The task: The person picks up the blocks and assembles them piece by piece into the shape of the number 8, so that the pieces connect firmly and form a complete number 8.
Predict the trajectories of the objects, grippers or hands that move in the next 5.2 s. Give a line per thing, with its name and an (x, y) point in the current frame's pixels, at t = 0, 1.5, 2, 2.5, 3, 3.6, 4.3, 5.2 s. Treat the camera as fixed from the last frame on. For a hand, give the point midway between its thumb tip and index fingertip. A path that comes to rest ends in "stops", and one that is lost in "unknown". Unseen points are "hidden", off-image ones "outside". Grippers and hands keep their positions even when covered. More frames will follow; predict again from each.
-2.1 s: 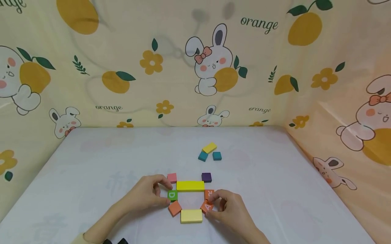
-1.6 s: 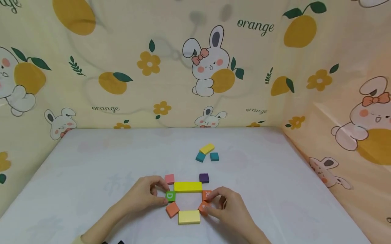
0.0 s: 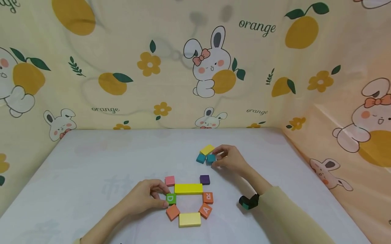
teal square block: (211, 159) (171, 169) stops
right hand: (215, 158) (176, 167) (177, 168) (177, 169) (178, 169) (178, 169) (204, 149) (208, 160)

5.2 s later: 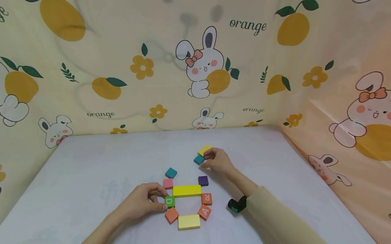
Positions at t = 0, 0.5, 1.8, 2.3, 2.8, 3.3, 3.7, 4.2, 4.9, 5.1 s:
teal square block: (199, 160) (199, 160) (197, 166) (199, 171) stops
right hand: (205, 160) (205, 161) (203, 165) (205, 170) (204, 170) (204, 169) (203, 169) (203, 169) (212, 146) (211, 148)

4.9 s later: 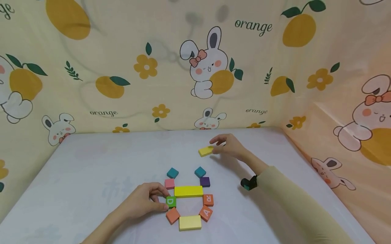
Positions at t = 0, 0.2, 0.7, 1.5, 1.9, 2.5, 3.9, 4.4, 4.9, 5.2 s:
pale yellow rectangular block: (206, 150) (206, 151) (206, 151) (206, 151) (207, 152) (195, 157) (186, 167) stops
right hand: (214, 147) (213, 148) (213, 150) (212, 151) (213, 150) (202, 157) (190, 165) (190, 166) (191, 166) (193, 161)

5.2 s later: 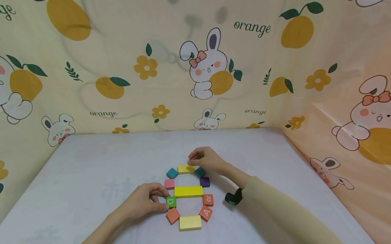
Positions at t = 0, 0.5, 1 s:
right hand: (192, 161) (210, 159) (234, 165)

